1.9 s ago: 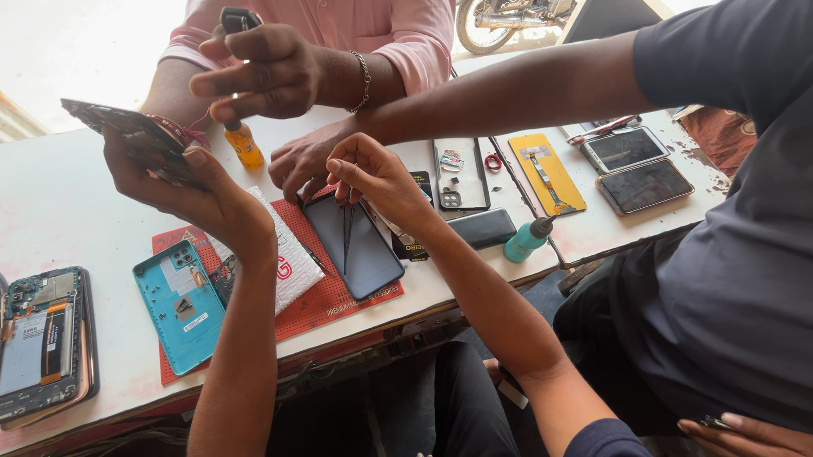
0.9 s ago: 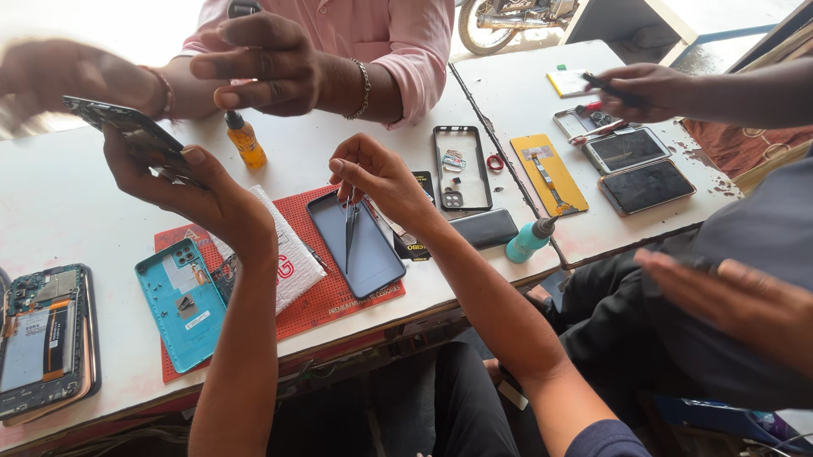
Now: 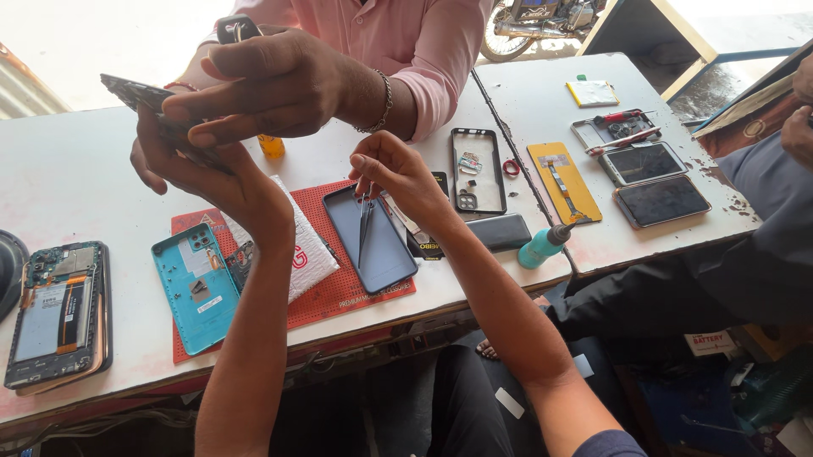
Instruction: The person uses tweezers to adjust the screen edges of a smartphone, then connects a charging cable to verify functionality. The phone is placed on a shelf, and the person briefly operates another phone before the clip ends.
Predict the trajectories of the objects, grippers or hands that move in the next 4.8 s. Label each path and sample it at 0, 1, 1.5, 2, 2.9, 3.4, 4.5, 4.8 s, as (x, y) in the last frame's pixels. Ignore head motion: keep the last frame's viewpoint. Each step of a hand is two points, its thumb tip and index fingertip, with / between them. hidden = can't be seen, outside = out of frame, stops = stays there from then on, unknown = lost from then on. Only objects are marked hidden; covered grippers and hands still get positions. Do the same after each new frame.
black smartphone without back cover: (158, 108) (168, 119) (150, 119) (162, 131) (178, 433) outside outside outside
metal tweezers: (365, 226) (356, 241) (356, 241) (356, 241) (356, 241) (356, 241) hidden hidden
orange squeeze bottle with black nozzle: (269, 141) (269, 141) (281, 166) (434, 260) (437, 245) stops
left hand: (213, 135)/(154, 123) (213, 143)/(150, 120) (202, 136)/(146, 123) (198, 137)/(151, 130) outside/(174, 376) outside outside outside
right hand: (358, 156)/(355, 160) (238, 136)/(235, 105) (258, 155)/(263, 145) (411, 268)/(415, 237) (483, 357)/(498, 336) outside (202, 455)/(194, 416) (176, 451)/(179, 417)

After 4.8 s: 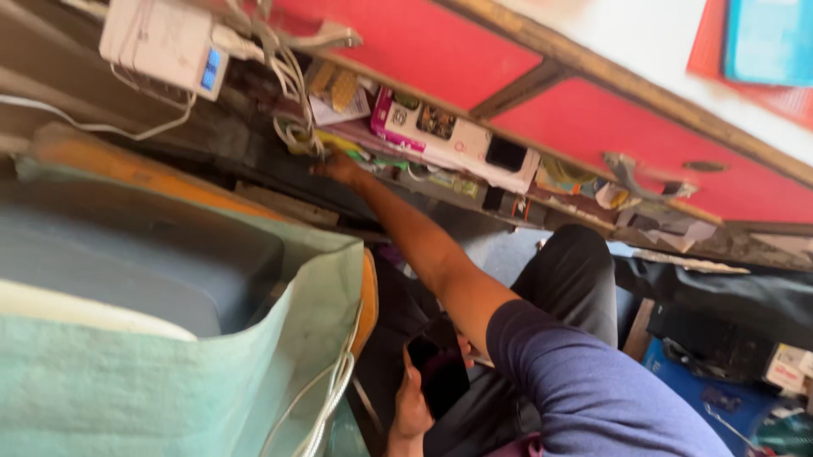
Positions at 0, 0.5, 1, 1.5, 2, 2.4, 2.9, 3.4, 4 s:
black smartphone without back cover: (438, 368) (437, 366) (439, 333) (500, 341) (516, 369) (505, 386) (493, 408) (477, 398) (485, 400)
bunch of white charging cables: (295, 124) (345, 182) (449, 265) (631, 355) (693, 406) outside outside outside outside
left hand: (407, 365)/(433, 331) (407, 371)/(437, 332) (412, 342)/(443, 306) (465, 360)/(503, 305) (483, 387)/(526, 335) (470, 406)/(513, 350) (462, 431)/(487, 371) (436, 429)/(472, 362) (444, 434)/(476, 368)
right hand: (297, 166)/(306, 130) (389, 231)/(390, 217) (484, 307)/(475, 278) (590, 359)/(590, 344) (622, 350)/(589, 315) (660, 355)/(636, 325) (645, 373)/(641, 365) (567, 447)/(581, 444) outside/(586, 456)

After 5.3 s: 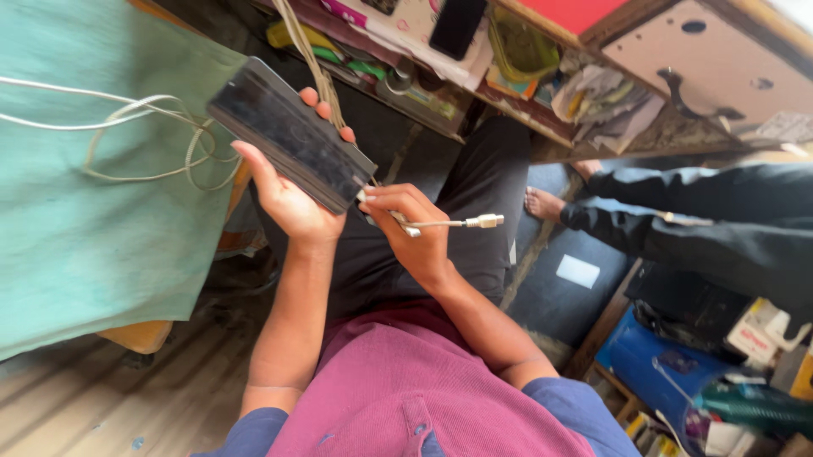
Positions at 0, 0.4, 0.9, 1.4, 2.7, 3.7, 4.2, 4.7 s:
bunch of white charging cables: (324, 89) (277, 83) (274, 87) (275, 88) (273, 88) (286, 84) (277, 99) (264, 96)
left hand: (232, 149)/(285, 100) (226, 149)/(285, 100) (220, 154)/(275, 103) (223, 157)/(278, 103) (225, 158)/(284, 103) (233, 158)/(292, 101) (230, 146)/(300, 109) (214, 145)/(280, 106)
right hand: (365, 210)/(373, 202) (371, 208)/(371, 199) (387, 200)/(374, 197) (385, 203)/(372, 200) (378, 207)/(367, 201) (363, 208)/(375, 196) (382, 209)/(379, 199) (388, 212)/(388, 200)

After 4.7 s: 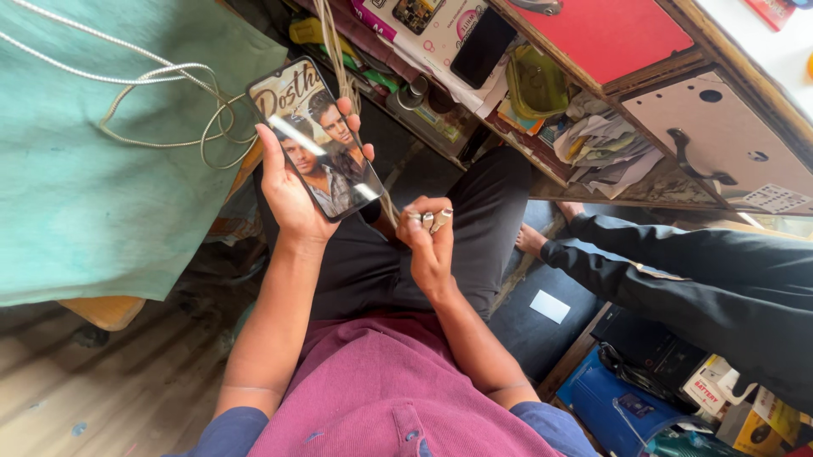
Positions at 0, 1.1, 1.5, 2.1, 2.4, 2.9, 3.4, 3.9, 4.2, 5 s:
bunch of white charging cables: (344, 86) (362, 83) (358, 83) (333, 57) (316, 62) (281, 66) stops
left hand: (253, 127)/(324, 100) (257, 126)/(314, 83) (253, 132)/(313, 93) (259, 134)/(331, 91) (248, 134)/(319, 94) (244, 132)/(320, 102) (247, 135)/(325, 106) (252, 141)/(326, 109) (255, 144)/(332, 113) (260, 143)/(337, 116)
right hand: (406, 218)/(409, 206) (387, 211)/(389, 206) (387, 206)/(390, 204) (395, 203)/(391, 199) (407, 199)/(394, 196) (414, 208)/(410, 203) (403, 210)/(403, 201) (387, 210)/(387, 187) (378, 217)/(382, 186) (367, 227)/(371, 192)

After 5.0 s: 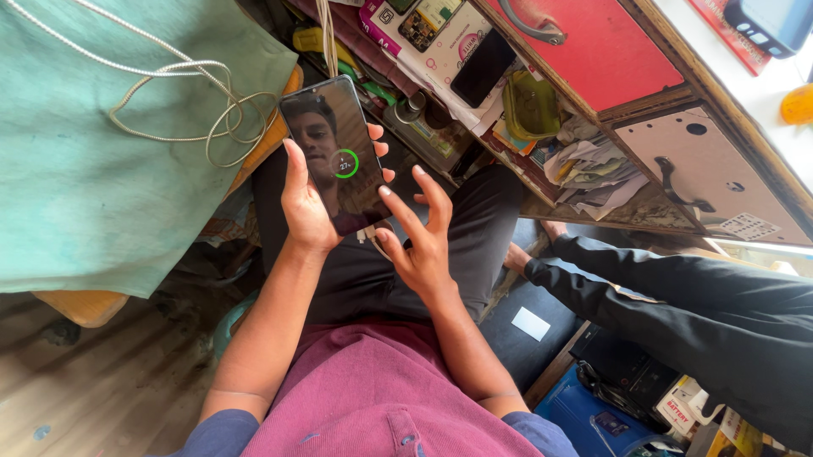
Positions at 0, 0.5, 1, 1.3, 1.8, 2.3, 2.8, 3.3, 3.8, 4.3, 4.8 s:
left hand: (281, 140)/(357, 119) (281, 139)/(355, 118) (282, 142)/(357, 120) (283, 147)/(364, 128) (284, 149)/(371, 138) (285, 147)/(370, 136) (284, 150)/(365, 134) (283, 149)/(366, 136) (284, 148)/(366, 134) (283, 152)/(374, 142) (283, 152)/(370, 141)
right hand: (376, 230)/(384, 195) (372, 235)/(378, 200) (383, 229)/(393, 195) (427, 207)/(423, 185) (407, 187)/(396, 184) stops

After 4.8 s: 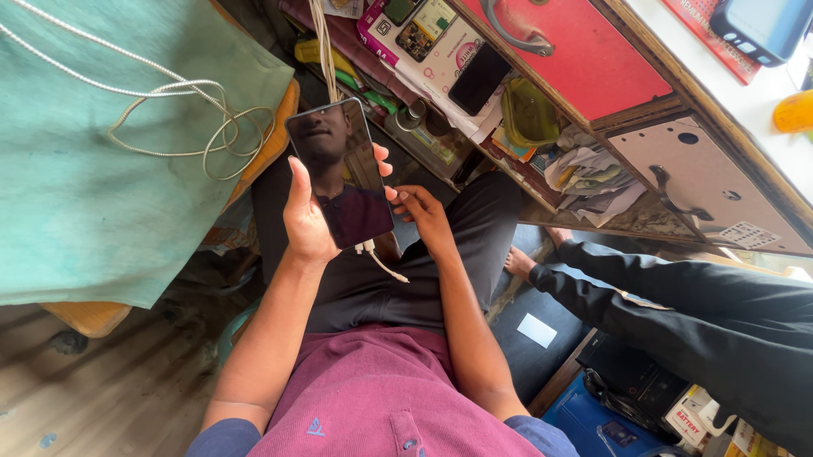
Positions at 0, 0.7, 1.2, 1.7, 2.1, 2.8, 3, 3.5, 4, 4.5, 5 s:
black smartphone without back cover: (340, 173) (342, 174) (352, 162) (413, 94) (432, 59) (456, 36) (453, 34) (458, 17) (464, 10) (462, 20) (462, 20)
left hand: (285, 158)/(370, 148) (286, 159)/(373, 152) (305, 148)/(373, 132) (424, 91)/(412, 64) (440, 55)/(426, 34) (399, 44)/(391, 35) (397, 39)/(392, 32) (401, 37)/(399, 34) (417, 75)/(419, 75) (414, 100)/(413, 101) (437, 150)/(424, 128)
right hand: (406, 194)/(394, 191) (404, 196)/(393, 195) (423, 187)/(415, 178) (407, 174)/(418, 131) (422, 134)/(436, 103) (458, 60)/(467, 48) (459, 44)/(475, 36) (461, 24)/(471, 16) (457, 21)/(479, 15) (431, 104)/(449, 85) (425, 117)/(428, 94)

